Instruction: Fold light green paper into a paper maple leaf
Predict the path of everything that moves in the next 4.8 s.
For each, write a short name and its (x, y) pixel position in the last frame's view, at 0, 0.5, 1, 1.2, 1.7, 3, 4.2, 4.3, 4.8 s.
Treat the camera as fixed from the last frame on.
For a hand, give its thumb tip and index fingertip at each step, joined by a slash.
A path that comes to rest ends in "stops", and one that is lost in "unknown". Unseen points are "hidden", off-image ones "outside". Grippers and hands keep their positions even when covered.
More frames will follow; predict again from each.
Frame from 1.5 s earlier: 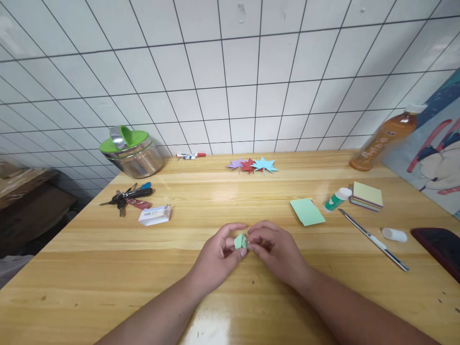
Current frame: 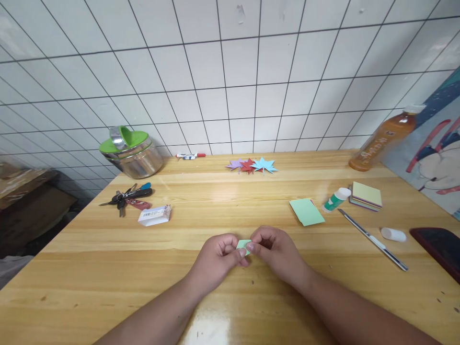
light green folded paper leaf piece: (244, 246) (245, 247) (243, 245) (242, 237) (238, 237) (242, 242) (241, 247) (241, 246) (245, 241)
left hand: (250, 249)/(244, 258) (249, 249)/(246, 256) (244, 243)/(242, 245) (246, 242)/(245, 240) (243, 243)/(243, 246) (244, 249)/(244, 251) (251, 254)/(243, 262) (250, 252)/(242, 263) (249, 248)/(245, 250)
right hand: (248, 244)/(254, 252) (249, 242)/(254, 251) (250, 248)/(257, 256) (251, 242)/(257, 251) (252, 251)/(244, 232) (251, 250)/(245, 241) (247, 251)/(243, 245) (247, 249)/(248, 250) (248, 247)/(252, 252)

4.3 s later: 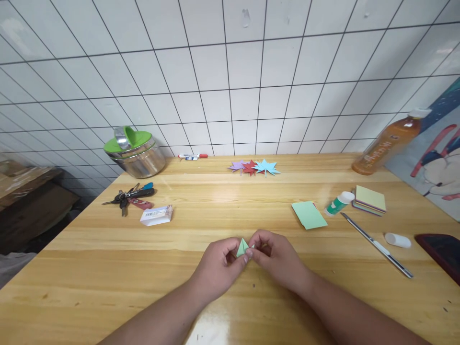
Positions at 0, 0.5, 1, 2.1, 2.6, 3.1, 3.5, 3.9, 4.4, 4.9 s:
light green folded paper leaf piece: (243, 248) (247, 243) (249, 241) (249, 246) (249, 255) (250, 255) (249, 253) (247, 249) stops
left hand: (252, 255)/(244, 266) (251, 251)/(247, 252) (250, 249)/(251, 251) (248, 252)/(249, 260) (248, 251)/(249, 259) (249, 257)/(246, 265) (253, 255)/(252, 264) (251, 252)/(251, 255) (244, 239)/(242, 246) (250, 250)/(249, 246)
right hand: (249, 252)/(250, 253) (250, 250)/(254, 255) (253, 244)/(256, 248) (258, 244)/(247, 239) (250, 248)/(254, 252) (250, 246)/(255, 252) (252, 242)/(260, 252) (250, 244)/(255, 252) (260, 244)/(257, 239) (257, 237)/(255, 243)

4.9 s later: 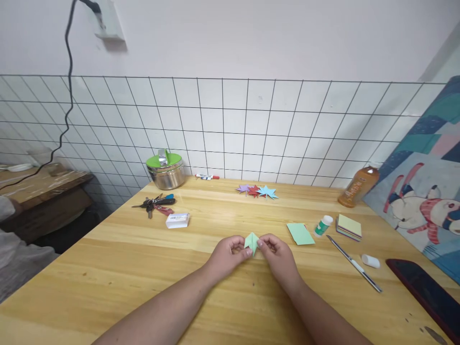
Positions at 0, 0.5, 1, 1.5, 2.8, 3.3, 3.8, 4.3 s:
light green folded paper leaf piece: (252, 241) (251, 252) (251, 229) (243, 225) stops
light green square paper sheet: (300, 234) (300, 234) (300, 234) (296, 231) (269, 238) (252, 247) (253, 251) (257, 252)
left hand: (253, 250)/(251, 250) (248, 250)/(247, 254) (237, 231)/(237, 226) (247, 251)/(250, 234) (242, 236)/(261, 253) (254, 250)/(253, 255) (258, 259)/(260, 259) (254, 253)/(255, 267)
right hand: (258, 241)/(256, 248) (258, 252)/(255, 255) (255, 237)/(257, 243) (288, 230)/(284, 227) (281, 250)/(266, 242) (263, 258)/(251, 256) (259, 250)/(259, 256) (256, 250)/(257, 257)

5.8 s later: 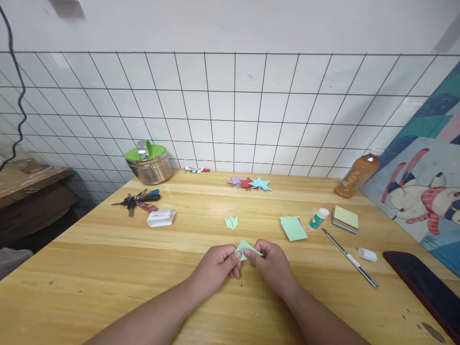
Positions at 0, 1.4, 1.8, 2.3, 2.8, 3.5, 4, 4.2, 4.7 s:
light green square paper sheet: (247, 249) (247, 246) (234, 236) (238, 250) (240, 250) (246, 247) (251, 244) (250, 244) (256, 239)
left hand: (241, 252)/(239, 271) (243, 251)/(242, 263) (233, 242)/(231, 250) (243, 257)/(245, 261) (245, 259)/(244, 269) (242, 255)/(241, 263) (243, 254)/(238, 265) (242, 252)/(238, 263) (239, 248)/(236, 259)
right hand: (246, 250)/(257, 261) (246, 250)/(253, 259) (271, 232)/(267, 240) (244, 257)/(244, 265) (245, 259)/(247, 268) (252, 251)/(254, 259) (257, 247)/(259, 256) (257, 247)/(260, 256) (263, 242)/(266, 251)

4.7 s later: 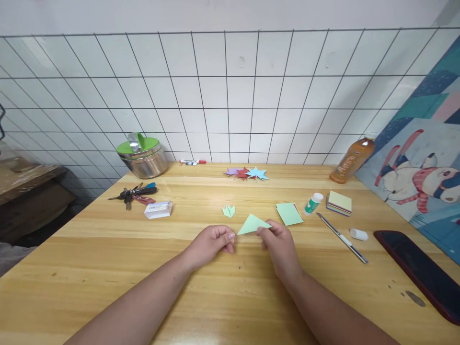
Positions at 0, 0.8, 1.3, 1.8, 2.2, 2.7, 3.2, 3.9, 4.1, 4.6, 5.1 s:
light green square paper sheet: (252, 224) (243, 232) (244, 234) (244, 236) (243, 235) (241, 239) (241, 237) (244, 227) (249, 230) (247, 231) (245, 225)
left hand: (236, 233)/(233, 244) (238, 237)/(237, 251) (239, 240)/(235, 252) (238, 241)/(235, 252) (235, 235)/(240, 247) (236, 233)/(243, 243) (237, 235)/(241, 227) (239, 238)/(245, 238) (241, 241)/(246, 244) (245, 245)/(246, 246) (243, 237)/(245, 245)
right hand: (259, 227)/(262, 235) (250, 236)/(247, 226) (250, 237)/(243, 229) (249, 240)/(247, 236) (249, 239)/(243, 239) (258, 246)/(240, 242) (248, 246)/(238, 242) (245, 233)/(246, 236) (247, 232)/(250, 235) (247, 233)/(249, 236) (245, 232)/(247, 236)

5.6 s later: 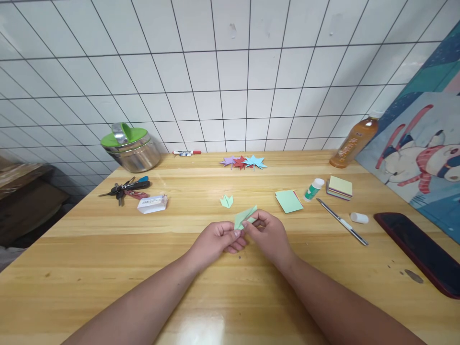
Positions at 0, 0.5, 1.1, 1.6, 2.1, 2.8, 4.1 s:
left hand: (244, 230)/(245, 237) (241, 228)/(243, 235) (243, 230)/(244, 236) (243, 230)/(243, 235) (237, 230)/(235, 239) (232, 222)/(232, 228) (233, 221)/(232, 221)
right hand: (245, 223)/(247, 228) (241, 226)/(244, 207) (242, 225)/(241, 225) (240, 227)/(239, 225) (241, 224)/(247, 230) (249, 217)/(255, 225) (243, 222)/(247, 226)

